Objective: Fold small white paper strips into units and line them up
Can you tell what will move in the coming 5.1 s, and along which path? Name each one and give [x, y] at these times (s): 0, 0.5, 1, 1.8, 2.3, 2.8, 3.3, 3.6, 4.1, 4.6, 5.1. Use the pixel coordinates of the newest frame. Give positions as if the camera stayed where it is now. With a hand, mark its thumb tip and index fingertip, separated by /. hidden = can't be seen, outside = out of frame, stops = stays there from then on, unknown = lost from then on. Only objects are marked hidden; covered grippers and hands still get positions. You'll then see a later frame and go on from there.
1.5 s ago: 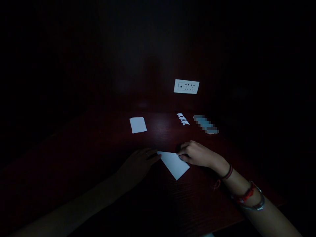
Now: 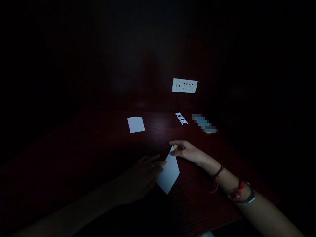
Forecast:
white folding paper: [168, 172] [165, 173] [165, 174] stops
right hand: [171, 155]/[167, 145] [172, 158]/[168, 155] [175, 163]/[169, 167] [177, 166]/[170, 172] [181, 166]/[173, 172] [181, 167]/[174, 173] [172, 168]/[167, 163] [173, 169]/[168, 165] [177, 174]/[168, 167] [177, 178]/[167, 167] [176, 180]/[168, 169]

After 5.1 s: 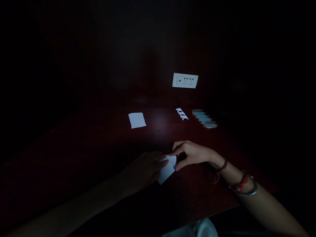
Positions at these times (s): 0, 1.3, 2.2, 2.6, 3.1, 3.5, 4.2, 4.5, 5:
white folding paper: [166, 168] [167, 167] [168, 165] [169, 165] [168, 153] [169, 153] [169, 154] [169, 152] [166, 152]
left hand: [160, 170]/[170, 162] [159, 169]/[170, 162] [159, 166]/[169, 153] [157, 166]/[166, 160] [157, 165]/[164, 157] [158, 163]/[165, 158] [156, 165]/[164, 159] [156, 165]/[164, 158] [157, 162]/[165, 154]
right hand: [177, 171]/[169, 162] [181, 164]/[173, 160] [176, 164]/[170, 148] [173, 156]/[170, 145] [174, 154]/[173, 145] [173, 153]/[172, 145] [173, 155]/[172, 147] [172, 151]/[169, 137] [172, 155]/[166, 156]

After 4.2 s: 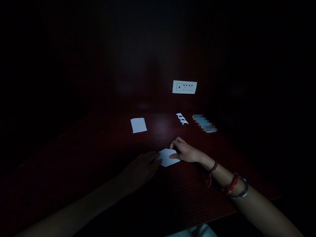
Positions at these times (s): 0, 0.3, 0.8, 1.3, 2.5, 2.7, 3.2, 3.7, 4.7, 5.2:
left hand: [155, 167]/[163, 162] [155, 167]/[163, 161] [156, 165]/[164, 157] [155, 167]/[162, 159] [155, 167]/[163, 157] stops
right hand: [171, 158]/[171, 150] [171, 154]/[168, 141] [170, 158]/[164, 159] [173, 159]/[167, 161] [174, 163]/[165, 166] [174, 164]/[165, 167] [176, 161]/[167, 159] unknown

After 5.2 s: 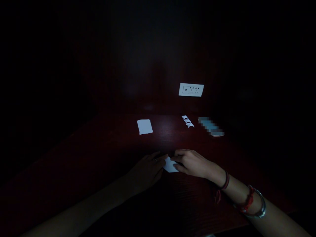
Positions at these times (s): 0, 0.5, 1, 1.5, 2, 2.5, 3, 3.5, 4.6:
left hand: [160, 170]/[169, 161] [160, 170]/[169, 158] [161, 171]/[166, 164] [161, 170]/[170, 163] [162, 168]/[169, 164] [161, 170]/[172, 165] [157, 175]/[174, 172] stops
right hand: [176, 166]/[173, 164] [188, 172]/[186, 174] [187, 163]/[183, 164] [178, 166]/[174, 159] [180, 162]/[176, 158] [181, 166]/[175, 159] [174, 163]/[174, 155] [174, 160]/[176, 158] [175, 159]/[170, 157]

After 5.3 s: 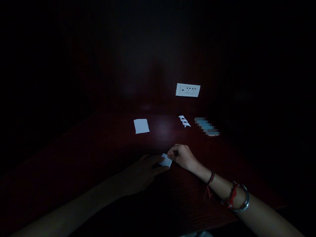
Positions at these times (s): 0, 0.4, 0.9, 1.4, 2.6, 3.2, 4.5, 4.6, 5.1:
left hand: [152, 174]/[167, 169] [152, 174]/[169, 168] [152, 173]/[168, 169] [152, 172]/[168, 167] [145, 171]/[162, 169] [143, 170]/[161, 169] [147, 170]/[163, 169] stops
right hand: [170, 156]/[167, 156] [170, 156]/[167, 157] [171, 155]/[168, 158] [173, 155]/[168, 157] [174, 166]/[164, 169] [174, 167]/[163, 168] [172, 167]/[166, 162] stops

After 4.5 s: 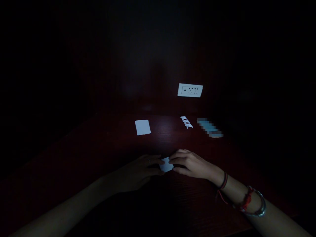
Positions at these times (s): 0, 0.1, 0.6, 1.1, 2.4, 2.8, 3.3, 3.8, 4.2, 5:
left hand: [150, 174]/[166, 173] [151, 175]/[167, 172] [153, 174]/[168, 171] [155, 170]/[166, 167] [157, 168]/[161, 163] [152, 159]/[161, 149] [151, 167]/[160, 163] [153, 165]/[162, 162] [150, 162]/[162, 159] [159, 163]/[164, 157]
right hand: [176, 171]/[169, 165] [175, 170]/[169, 165] [175, 169]/[169, 164] [173, 168]/[167, 163] [172, 172]/[166, 165] [174, 170]/[166, 162] [174, 167]/[168, 157] [179, 159]/[170, 149] [177, 162]/[173, 159] [171, 171]/[167, 152]

